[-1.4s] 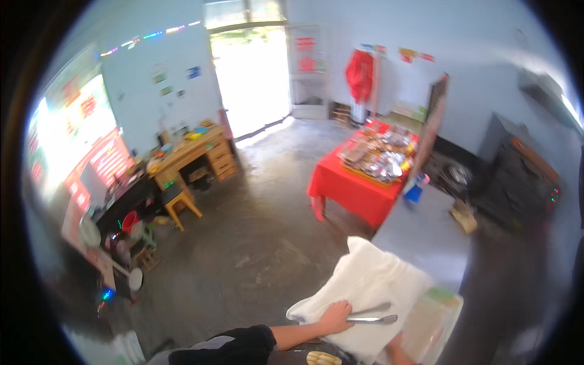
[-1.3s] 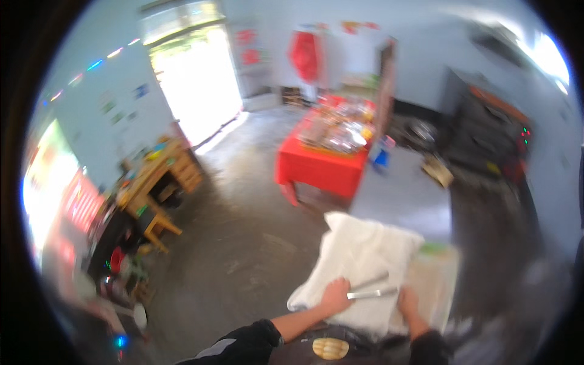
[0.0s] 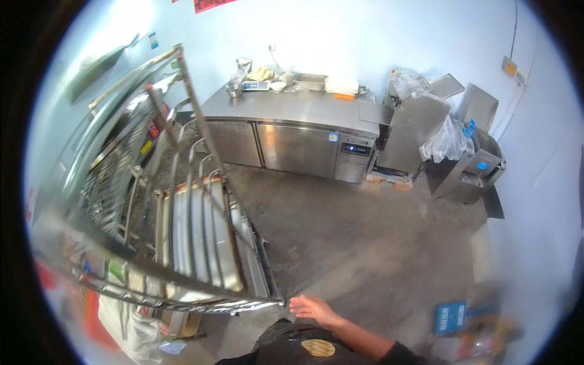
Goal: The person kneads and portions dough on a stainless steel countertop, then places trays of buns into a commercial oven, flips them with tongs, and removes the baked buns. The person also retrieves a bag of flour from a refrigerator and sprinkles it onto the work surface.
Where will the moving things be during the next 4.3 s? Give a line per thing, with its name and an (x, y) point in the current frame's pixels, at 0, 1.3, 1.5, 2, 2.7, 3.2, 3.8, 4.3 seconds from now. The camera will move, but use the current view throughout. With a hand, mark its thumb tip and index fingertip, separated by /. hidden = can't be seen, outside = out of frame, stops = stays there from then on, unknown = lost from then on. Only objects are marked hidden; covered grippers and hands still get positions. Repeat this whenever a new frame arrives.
plain yellowish dough: (261, 74) (261, 74) (261, 74) (265, 80) (265, 79) (264, 79) (256, 81) (248, 90)
left hand: (250, 337)/(242, 334) (257, 127)/(258, 129) (248, 100)/(249, 102) (256, 79)/(252, 87) (258, 80)/(253, 84) (251, 81)/(255, 83) stops
right hand: (302, 294)/(291, 300) (298, 110)/(298, 112) (278, 85)/(279, 86) (271, 76)/(281, 78) (271, 74)/(273, 82) (275, 70)/(273, 76) (260, 71)/(260, 72) (247, 82)/(252, 80)

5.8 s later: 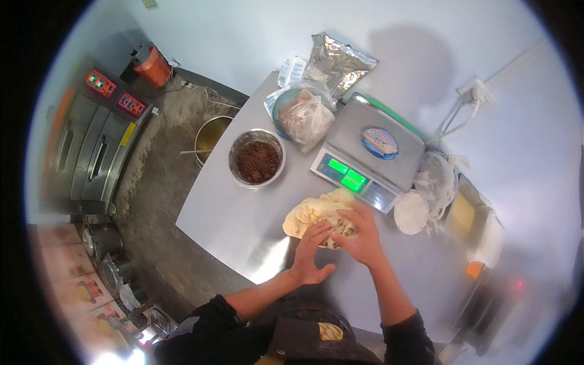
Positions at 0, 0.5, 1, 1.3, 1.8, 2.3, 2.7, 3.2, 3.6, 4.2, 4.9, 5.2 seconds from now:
plain yellowish dough: (336, 199) (333, 211) (324, 212) (332, 237) (331, 254) stops
brown-speckled dough: (318, 222) (339, 251) (330, 259) (377, 283) (408, 287) (408, 287) (408, 287) (408, 284) (440, 294) (427, 283) stops
left hand: (338, 263)/(329, 230) (319, 217)/(310, 189) (304, 209)/(292, 195) (307, 240)/(297, 232) (309, 264)/(298, 256) (311, 288)/(308, 287) (352, 290)/(351, 292) (396, 272)/(386, 261) (413, 288)/(410, 280) (360, 273)/(358, 269) (359, 274)/(358, 274) (377, 271)/(375, 262)
right hand: (339, 236)/(347, 213) (355, 281)/(368, 270) (328, 261)/(331, 255) (378, 284)/(376, 279) (405, 222)/(412, 212) (407, 223)/(403, 218) (421, 280)/(421, 278) (415, 287)/(423, 289) (435, 296)/(441, 292) (421, 266)/(435, 262) (409, 233)/(407, 226) (420, 275)/(421, 272)

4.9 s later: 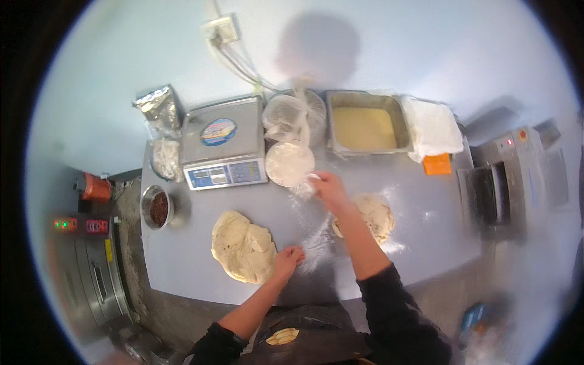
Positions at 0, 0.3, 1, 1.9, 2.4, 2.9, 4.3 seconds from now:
brown-speckled dough: (367, 220) (367, 220) (366, 224) (359, 231) (359, 231) hidden hidden
left hand: (299, 250)/(302, 250) (315, 236)/(312, 229) (354, 222)/(340, 204) (345, 237)/(333, 208) (256, 271)/(275, 254) (134, 351)/(133, 338) outside
right hand: (311, 182)/(307, 178) (368, 213)/(369, 210) (366, 233)/(375, 230) (375, 239)/(396, 227) (263, 282)/(266, 259) (142, 356)/(135, 348) outside

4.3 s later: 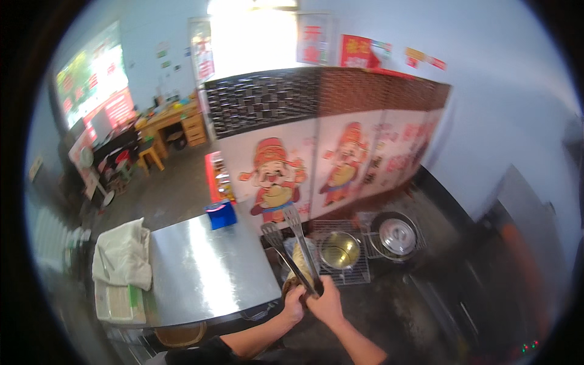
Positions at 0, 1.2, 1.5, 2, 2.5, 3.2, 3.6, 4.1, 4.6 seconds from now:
long metal tongs: (296, 251) (506, 301) (508, 302) (482, 329) (471, 332) outside outside outside outside
upper oven door: (488, 287) (488, 287) (490, 294) (487, 303) (491, 305) (522, 298) stops
oiled baking tray: hidden hidden hidden (516, 276) (516, 276) hidden hidden hidden (506, 268)
left hand: (302, 284)/(307, 276) (521, 290)/(519, 283) (514, 287)/(516, 279) (490, 310)/(494, 302) (476, 315)/(482, 309) (510, 277)/(509, 272) (502, 263)/(499, 259) (500, 263)/(499, 260) (490, 284)/(490, 281)
right hand: (307, 290)/(315, 281) (508, 317)/(511, 317) (514, 317)/(517, 312) (493, 339)/(496, 336) (480, 343)/(483, 339) (473, 347)/(476, 346) outside outside outside

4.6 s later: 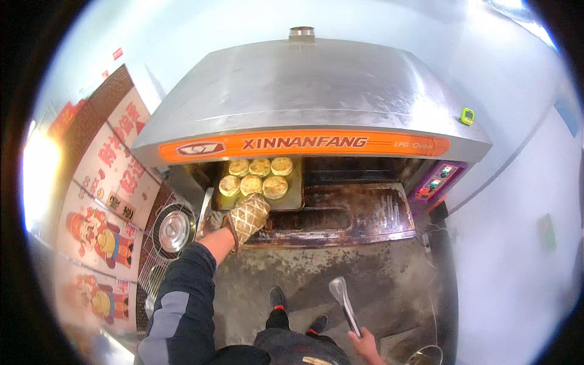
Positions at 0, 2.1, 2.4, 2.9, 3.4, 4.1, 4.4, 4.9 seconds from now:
long metal tongs: (346, 307) (301, 164) (303, 164) (290, 171) (307, 173) (286, 167) (276, 166) (297, 163)
oiled baking tray: (261, 181) (246, 211) stops
round flat bun: hidden hidden (275, 160) (275, 162) (289, 164) stops
left hand: (261, 213)/(259, 210) (261, 259)/(268, 253) (258, 265)/(264, 259) (254, 265)/(260, 259) stops
right hand: (349, 332)/(355, 335) (306, 169)/(310, 167) (326, 175)/(320, 161) (307, 184)/(307, 168) (322, 184)/(323, 168) (294, 165)/(298, 175) (295, 171)/(298, 170) (320, 182)/(314, 165)

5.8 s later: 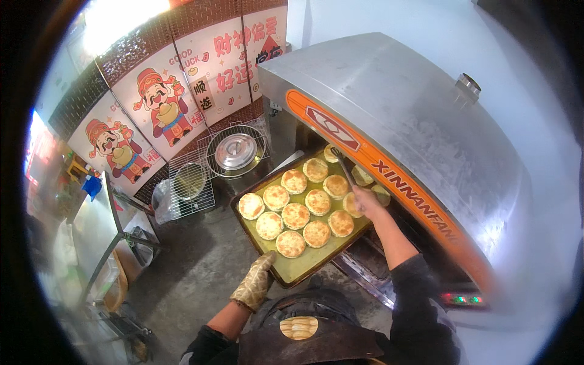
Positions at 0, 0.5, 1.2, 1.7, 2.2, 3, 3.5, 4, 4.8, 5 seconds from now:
long metal tongs: (345, 170) (368, 188) (368, 223) (373, 219) (356, 214) (337, 184) (341, 182) (371, 243) (340, 238) (349, 239)
round flat bun: (353, 204) (353, 204) (357, 193) (360, 196) stops
right hand: (354, 186)/(352, 188) (376, 217)/(381, 201) (376, 241)/(371, 248) (379, 249)/(388, 235) (371, 239)/(372, 243) (355, 196)/(353, 204) (360, 209)/(364, 193) (373, 273)/(389, 261) (333, 255)/(327, 257) (344, 267)/(353, 262)

